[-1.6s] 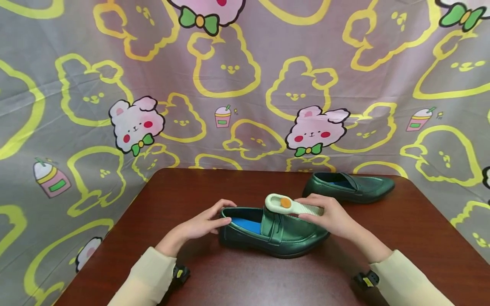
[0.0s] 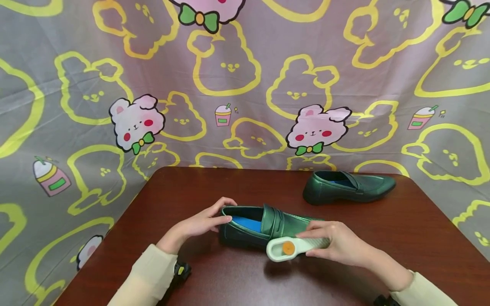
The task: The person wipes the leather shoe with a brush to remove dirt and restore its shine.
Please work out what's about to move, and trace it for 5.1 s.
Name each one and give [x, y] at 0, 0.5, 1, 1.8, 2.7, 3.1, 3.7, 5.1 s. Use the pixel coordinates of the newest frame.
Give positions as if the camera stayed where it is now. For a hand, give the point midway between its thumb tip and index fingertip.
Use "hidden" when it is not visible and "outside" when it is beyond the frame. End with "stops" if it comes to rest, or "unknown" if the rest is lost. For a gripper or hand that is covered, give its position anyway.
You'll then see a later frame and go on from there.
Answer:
pale green brush with orange button: [297, 247] [306, 221] [303, 207] [293, 201] [301, 202] [305, 206] [311, 215] [308, 244]
right hand: [301, 246] [309, 225] [306, 213] [296, 204] [304, 207] [309, 211] [314, 218] [311, 244]

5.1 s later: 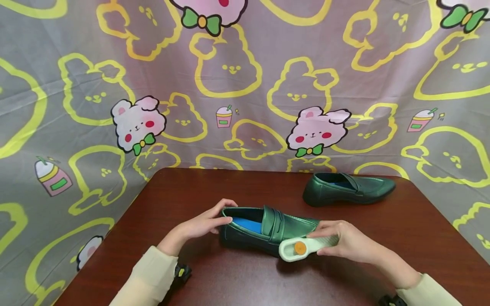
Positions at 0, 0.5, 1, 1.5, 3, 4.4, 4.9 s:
pale green brush with orange button: [308, 247] [314, 226] [313, 229] [319, 235] [323, 241] [332, 217] [331, 214]
right hand: [311, 246] [318, 229] [317, 231] [323, 236] [328, 243] [336, 221] [335, 218]

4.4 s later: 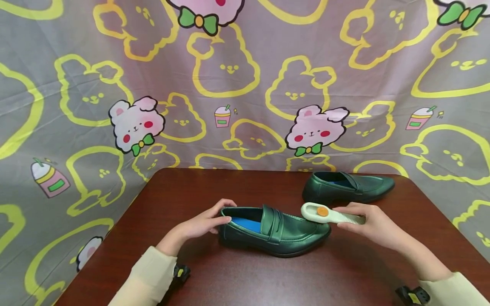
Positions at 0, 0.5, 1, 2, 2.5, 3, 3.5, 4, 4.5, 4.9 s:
pale green brush with orange button: [331, 215] [330, 212] [315, 221] [318, 205] [342, 213] [330, 228] [353, 214] [337, 217] [338, 214] [341, 214]
right hand: [335, 219] [334, 217] [321, 224] [322, 211] [345, 218] [334, 231] [356, 217] [342, 220] [342, 218] [345, 217]

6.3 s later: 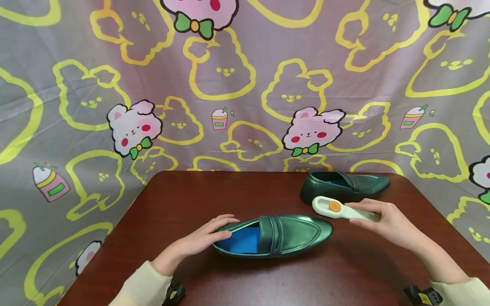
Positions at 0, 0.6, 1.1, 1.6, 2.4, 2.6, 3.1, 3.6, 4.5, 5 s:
dark green leather loafer: [273, 236] [272, 239] [279, 227] [280, 226] [278, 237] [278, 237] [282, 236] [284, 226] [285, 229] [282, 233]
pale green brush with orange button: [345, 211] [346, 210] [353, 213] [365, 216] [359, 211] [359, 211] [357, 210] [355, 209] [292, 208] [264, 213]
left hand: [235, 227] [234, 232] [239, 219] [240, 220] [235, 234] [232, 235] [240, 226] [245, 215] [241, 221] [242, 221]
right hand: [348, 214] [349, 214] [356, 218] [369, 220] [363, 215] [363, 215] [362, 215] [358, 214] [297, 212] [268, 219]

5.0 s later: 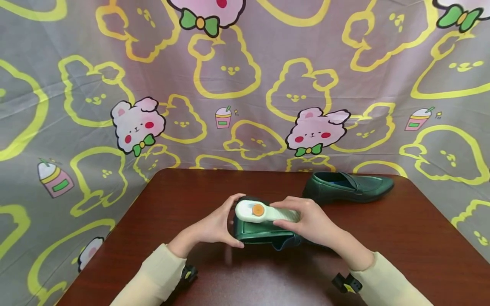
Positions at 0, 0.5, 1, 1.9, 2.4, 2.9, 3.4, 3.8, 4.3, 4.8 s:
pale green brush with orange button: [266, 212] [265, 203] [252, 218] [254, 214] [258, 236] [266, 226] [280, 209] [275, 228] [280, 225] [289, 208]
right hand: [271, 218] [270, 208] [258, 222] [261, 217] [266, 234] [272, 228] [284, 214] [281, 231] [286, 228] [294, 214]

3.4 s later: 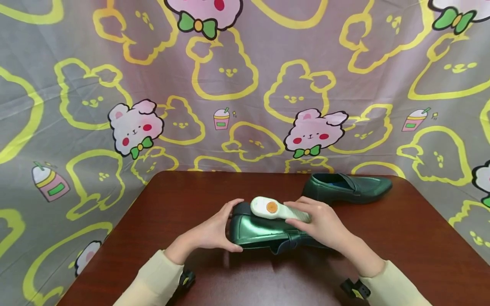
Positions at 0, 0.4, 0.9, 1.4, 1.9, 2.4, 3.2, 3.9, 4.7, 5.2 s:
pale green brush with orange button: [279, 211] [274, 230] [279, 228] [288, 210] [277, 237] [288, 216] [292, 216] [299, 211] [304, 213] [301, 225]
right hand: [283, 216] [280, 233] [285, 231] [293, 216] [284, 238] [293, 220] [297, 221] [302, 217] [309, 218] [306, 229]

